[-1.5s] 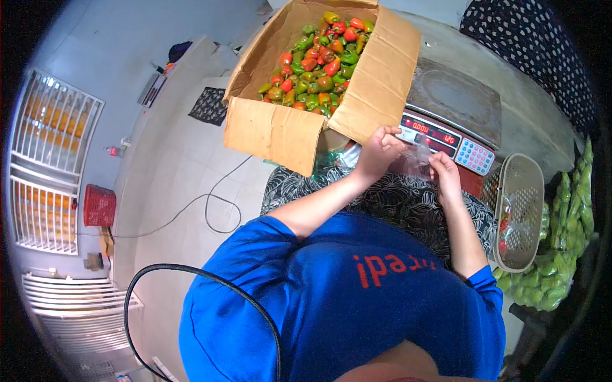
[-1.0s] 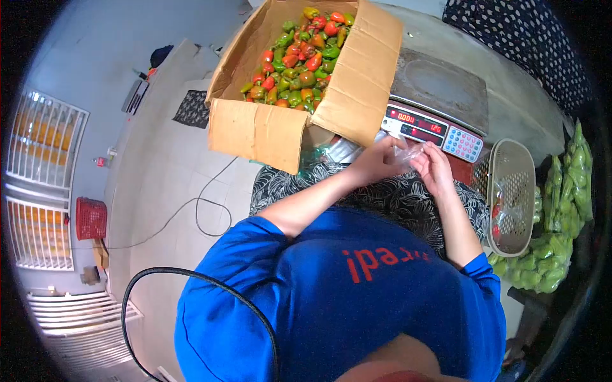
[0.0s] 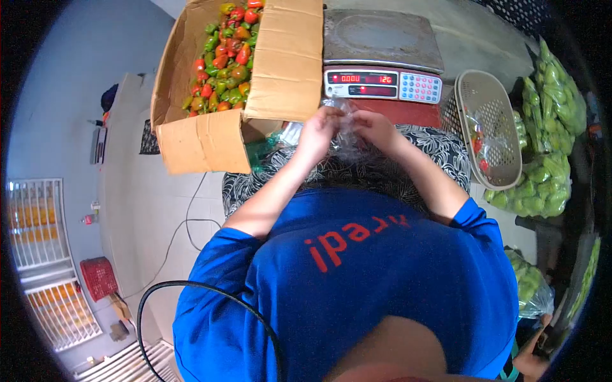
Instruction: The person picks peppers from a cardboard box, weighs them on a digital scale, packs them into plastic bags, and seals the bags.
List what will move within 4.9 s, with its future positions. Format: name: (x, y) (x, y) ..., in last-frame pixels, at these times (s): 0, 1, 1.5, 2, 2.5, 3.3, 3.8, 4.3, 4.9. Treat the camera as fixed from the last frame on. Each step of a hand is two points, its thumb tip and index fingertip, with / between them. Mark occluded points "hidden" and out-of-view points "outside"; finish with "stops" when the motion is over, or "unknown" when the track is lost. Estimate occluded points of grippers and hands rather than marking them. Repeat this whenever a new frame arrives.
clear plastic bag: (344, 132) (358, 116) (361, 114) (347, 108) (347, 116) (351, 116) (354, 113) (352, 114) (349, 112)
red pepper with orange tip: (244, 53) (244, 53) (244, 53) (244, 53) (244, 53) (239, 46) (236, 42) (220, 38) (351, 13)
left hand: (338, 123)/(341, 113) (343, 119)/(346, 113) (336, 109)/(348, 105) (223, 52)/(218, 58) (245, 71)/(235, 63) (236, 61)/(235, 54) (226, 39)/(227, 39) (201, 28)/(226, 19) (368, 24)/(357, 2)
right hand: (353, 129)/(350, 129) (376, 101)/(370, 100) (390, 93)/(390, 81) (379, 112)/(371, 112) (370, 121)/(363, 118) (373, 123)/(368, 122) stops

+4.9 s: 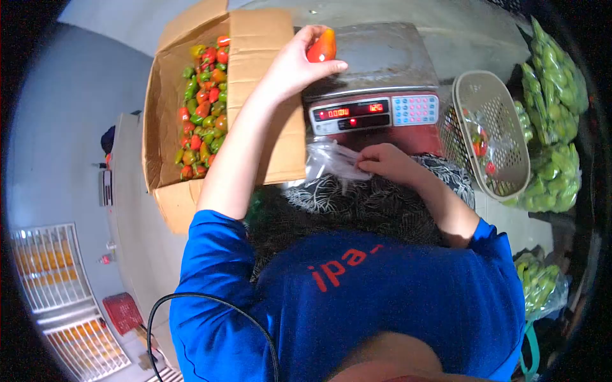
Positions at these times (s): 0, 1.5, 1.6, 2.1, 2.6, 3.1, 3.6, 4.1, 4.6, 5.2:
red pepper with orange tip: (322, 47) (336, 52) stops
orange pointed pepper: hidden (218, 75) (218, 75) (218, 75) (219, 81) (196, 93) (269, 19) (355, 73) (345, 72) (345, 72)
small deep red pepper: hidden hidden hidden hidden (204, 80) (204, 80) (204, 80) (204, 80) (204, 80) (210, 95)
left hand: (342, 63)/(326, 33) (209, 82)/(207, 87) (212, 83)/(210, 89) (218, 77)/(205, 84) (225, 83)/(215, 81) (182, 85)/(199, 81) (272, 25)/(279, 23) (358, 76)/(358, 56) (201, 85)/(198, 83) (225, 95)/(208, 91)

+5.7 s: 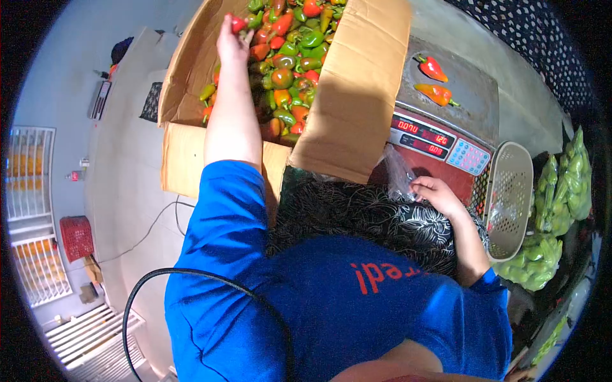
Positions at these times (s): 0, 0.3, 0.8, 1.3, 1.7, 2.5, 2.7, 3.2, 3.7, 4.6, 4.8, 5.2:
clear plastic bag: (399, 174) (399, 173) (401, 173) (398, 173) (399, 173) (402, 185) (404, 189) (409, 201) (404, 197) (410, 182) (405, 177) (421, 168)
small deep red pepper: (238, 25) (207, 36) hidden hidden hidden hidden hidden (471, 82) (477, 99) (484, 130) stops
left hand: (224, 17)/(235, 18) (189, 33)/(200, 29) (222, 48)/(215, 50) (229, 48)/(226, 47) (240, 47)/(225, 48) (467, 104)/(453, 97) (473, 108)/(461, 89) (486, 75)/(468, 67) (483, 134)/(496, 122) (414, 199)/(410, 206) (402, 199)/(389, 199) (453, 115)/(455, 96)
right hand: (415, 190)/(411, 190) (415, 189)/(411, 191) (416, 190)/(412, 190) (412, 188)/(409, 188) (414, 188)/(410, 188) (413, 199)/(411, 194) (415, 203)/(411, 200) (416, 213)/(413, 210) (411, 209)/(408, 206) (425, 196)/(422, 195) (429, 178)/(425, 175) (440, 176)/(437, 170)

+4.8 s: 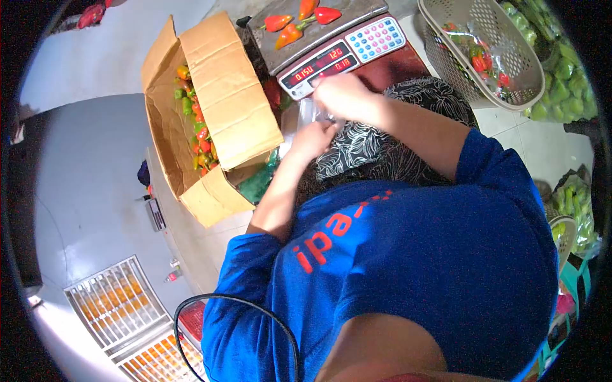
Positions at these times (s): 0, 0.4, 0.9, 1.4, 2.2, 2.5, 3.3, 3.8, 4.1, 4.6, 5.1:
clear plastic bag: (314, 113) (320, 94) (315, 77) (325, 80) (353, 74) (354, 74) (323, 72) (340, 98) (339, 99) (340, 96) (341, 92)
red pepper with orange tip: (277, 22) (277, 22) (277, 22) (277, 22) (277, 22) (277, 22) (277, 22) (275, 25) (277, 22) (280, 26) (319, 74)
orange pointed pepper: (288, 36) (292, 32) (289, 41) (328, 78) (364, 77) (354, 77) (326, 76) (342, 93) stops
small deep red pepper: (327, 15) (327, 15) (327, 15) (327, 15) (331, 42) (347, 72) (308, 73) (356, 94) (356, 95) (358, 92) (352, 91)
left hand: (336, 128)/(332, 136) (295, 38)/(284, 26) (287, 37)/(291, 31) (323, 88)/(315, 83) (335, 58)/(318, 41) (353, 80)/(348, 76) (300, 75)/(297, 70) (268, 25)/(257, 15) (277, 30)/(264, 21) (273, 36)/(267, 29) (291, 69)/(305, 68)
right hand: (325, 96)/(325, 96) (344, 83)/(341, 81) (338, 73)/(327, 62) (332, 75)/(317, 55) (361, 60)/(347, 49) (348, 62)/(335, 49) (345, 63)/(330, 55) (345, 77)/(324, 75) (344, 80)/(325, 77) (346, 78)/(326, 75) (341, 72)/(324, 65)

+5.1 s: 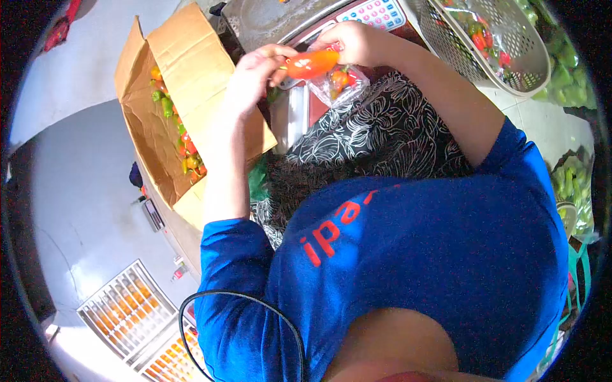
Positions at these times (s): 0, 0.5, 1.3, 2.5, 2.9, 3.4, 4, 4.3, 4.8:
clear plastic bag: (338, 83) (340, 77) (353, 82) (338, 82) (295, 131) (308, 219) (317, 154) (321, 104) (324, 122)
red pepper with orange tip: (311, 64) (331, 81) hidden hidden hidden hidden hidden hidden hidden
orange pointed pepper: (338, 79) hidden hidden hidden hidden hidden (317, 171) (337, 119) (311, 136)
small deep red pepper: (351, 81) (360, 75) hidden hidden hidden hidden (345, 172) (345, 156) (345, 137)
left hand: (278, 62)/(294, 59) (311, 69)/(309, 67) outside (322, 102)/(314, 90) (273, 125)/(257, 98) (274, 206)/(271, 189) (218, 106)/(213, 98) (274, 142)/(282, 111) (325, 154)/(324, 122)
right hand: (337, 60)/(316, 52) (343, 54)/(321, 43) (354, 52)/(343, 55) (352, 49)/(334, 50) (293, 92)/(267, 90) (298, 233)/(283, 215) (303, 116)/(300, 120) (338, 39)/(312, 53) (312, 70)/(293, 78)

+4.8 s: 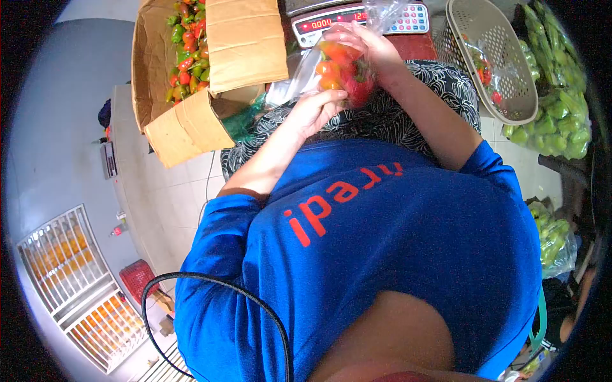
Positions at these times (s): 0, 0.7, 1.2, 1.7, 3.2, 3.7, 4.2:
clear plastic bag: (346, 67) (337, 75) (325, 76) (328, 85) (324, 99) (337, 99) (349, 59)
orange pointed pepper: (330, 75) (322, 62) (309, 61) (319, 59) hidden hidden (324, 61)
small deep red pepper: (359, 88) (335, 97) (337, 91) hidden hidden hidden (353, 74)
left hand: (341, 91)/(344, 70) (322, 77)/(311, 57) (296, 65)/(298, 53) (301, 65)/(309, 72) outside (315, 22)/(322, 29) (324, 82)/(311, 59)
right hand: (354, 23)/(332, 26) (338, 57)/(330, 46) (331, 59)/(323, 54) (327, 74)/(320, 63) (304, 93)/(323, 106) (316, 64)/(332, 87) (379, 20)/(361, 30)

